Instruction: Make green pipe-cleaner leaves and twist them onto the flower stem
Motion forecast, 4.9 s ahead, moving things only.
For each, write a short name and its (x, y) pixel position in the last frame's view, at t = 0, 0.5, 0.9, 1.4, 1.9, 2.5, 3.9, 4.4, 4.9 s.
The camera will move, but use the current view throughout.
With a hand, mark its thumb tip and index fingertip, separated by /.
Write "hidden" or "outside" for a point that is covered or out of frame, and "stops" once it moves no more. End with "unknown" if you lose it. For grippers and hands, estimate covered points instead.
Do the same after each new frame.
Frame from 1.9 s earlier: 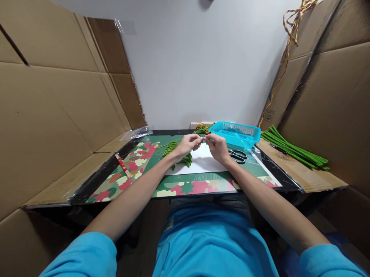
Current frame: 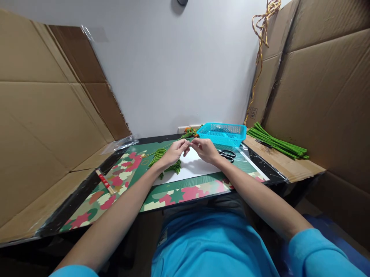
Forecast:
small curved green pipe-cleaner leaf: (190, 142) (191, 141) (188, 141) (190, 142) (188, 141) (188, 142) (190, 142) (209, 173) (204, 172)
left hand: (191, 140)/(188, 149) (190, 144)/(187, 147) (190, 140)/(185, 150) (192, 143)/(189, 147) (189, 140)/(185, 149) (190, 140)/(188, 149) (191, 144)/(189, 150) (206, 171)/(205, 178) (202, 172)/(203, 175)
right hand: (187, 145)/(192, 148) (189, 136)/(194, 147) (187, 143)/(190, 147) (189, 140)/(193, 148) (186, 138)/(194, 146) (188, 138)/(192, 145) (191, 143)/(193, 148) (273, 131)/(273, 133) (283, 143)/(279, 143)

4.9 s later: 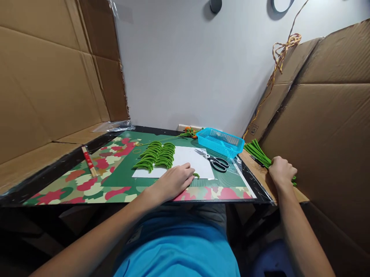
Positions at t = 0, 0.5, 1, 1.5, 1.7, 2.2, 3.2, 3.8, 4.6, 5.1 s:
long green pipe cleaner: hidden (273, 148) (193, 211) (174, 211) (175, 200) (185, 221) (198, 216) (199, 218) (200, 214) (200, 213)
left hand: (193, 175)/(193, 178) (192, 175)/(199, 174) (167, 179)/(173, 174) (142, 195)/(159, 175) (146, 190)/(155, 191) (156, 189)/(161, 199) (197, 212)/(192, 236) (198, 215)/(183, 243) (199, 208)/(201, 213) (201, 211)/(200, 228)
right hand: (276, 165)/(272, 165) (274, 158)/(275, 157) (205, 218)/(203, 221) (209, 218)/(207, 212) (217, 208)/(214, 203) (226, 207)/(219, 208) (206, 204)/(203, 205) (205, 203)/(200, 203) (206, 203)/(201, 204) (206, 202)/(199, 199)

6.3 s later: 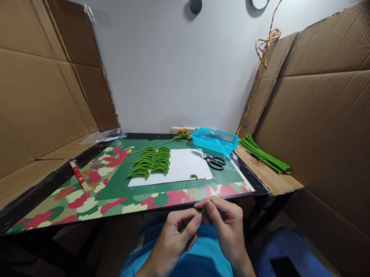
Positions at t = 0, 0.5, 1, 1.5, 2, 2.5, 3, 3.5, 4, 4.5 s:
left hand: (203, 213)/(203, 231) (203, 215)/(200, 235) (200, 212)/(204, 230) (201, 213)/(200, 232) (200, 211)/(196, 229) (200, 210)/(195, 228) (197, 211)/(191, 230) (190, 210)/(190, 229) (189, 209)/(191, 232) (186, 211)/(186, 235)
right hand: (206, 203)/(195, 206) (206, 204)/(196, 212) (205, 204)/(195, 212) (206, 203)/(196, 211) (203, 204)/(193, 205) (203, 205)/(193, 209) (201, 207)/(192, 216) (200, 207)/(198, 223) (208, 204)/(199, 212) (211, 201)/(203, 209)

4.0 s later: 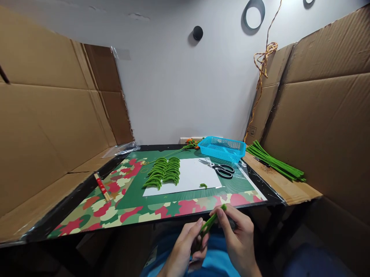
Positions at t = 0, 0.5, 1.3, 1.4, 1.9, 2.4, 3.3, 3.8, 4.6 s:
long green pipe cleaner: (208, 224) (210, 224) (212, 222) (212, 220) (215, 219) (215, 220) (216, 221) (216, 220) (217, 217)
left hand: (202, 216)/(205, 240) (198, 219)/(200, 243) (201, 221)/(196, 241) (200, 220)/(196, 240) (195, 219)/(197, 239) (199, 219)/(200, 242) (202, 225)/(201, 246) (202, 225)/(201, 247) (211, 232)/(209, 254)
right hand: (219, 211)/(212, 220) (222, 208)/(215, 217) (226, 207)/(220, 213) (226, 206)/(220, 213) (232, 203)/(225, 209) (231, 203)/(224, 208) (229, 202)/(222, 207) (227, 199)/(220, 205) (224, 200)/(217, 207)

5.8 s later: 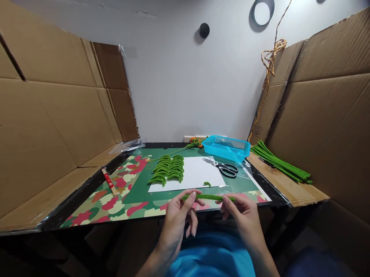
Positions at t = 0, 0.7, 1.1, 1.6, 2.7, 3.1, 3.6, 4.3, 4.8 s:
long green pipe cleaner: (209, 197) (200, 137) (196, 148) (196, 148) (196, 150) (197, 149) (194, 148) (197, 147) (198, 148)
left hand: (199, 192)/(201, 195) (197, 136)/(194, 138) (195, 143)/(194, 146) (193, 144)/(191, 147) (196, 147)/(190, 151) (197, 147)/(192, 152) (197, 145)/(192, 151) (199, 145)/(194, 150) (201, 147)/(195, 151)
right hand: (223, 196)/(219, 201) (208, 136)/(206, 142) (202, 145)/(202, 152) (203, 148)/(206, 155) (202, 152)/(201, 148) (201, 151)/(198, 151) (196, 151)/(195, 149) (201, 143)/(202, 149) (198, 151)/(196, 153)

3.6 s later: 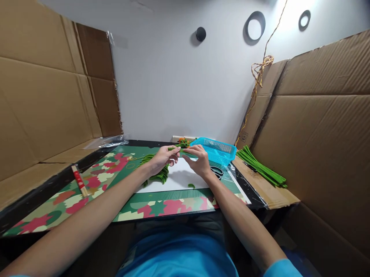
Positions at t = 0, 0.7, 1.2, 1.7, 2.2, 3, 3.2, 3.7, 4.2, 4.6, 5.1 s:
left hand: (184, 148)/(179, 153) (186, 147)/(181, 152) (188, 150)/(182, 153) (189, 151)/(183, 152) (187, 151)/(183, 152) (185, 153)/(184, 154) (186, 152)/(185, 155) (186, 150)/(183, 154) (187, 152)/(182, 153) (187, 154)/(183, 156) (189, 156)/(184, 157)
right hand: (183, 154)/(182, 152) (189, 146)/(190, 151) (185, 154)/(183, 155) (187, 153)/(185, 153) (188, 152)/(187, 151) (186, 152)/(186, 155) (187, 152)/(187, 154) (187, 151)/(187, 154) (186, 156)/(183, 159) stops

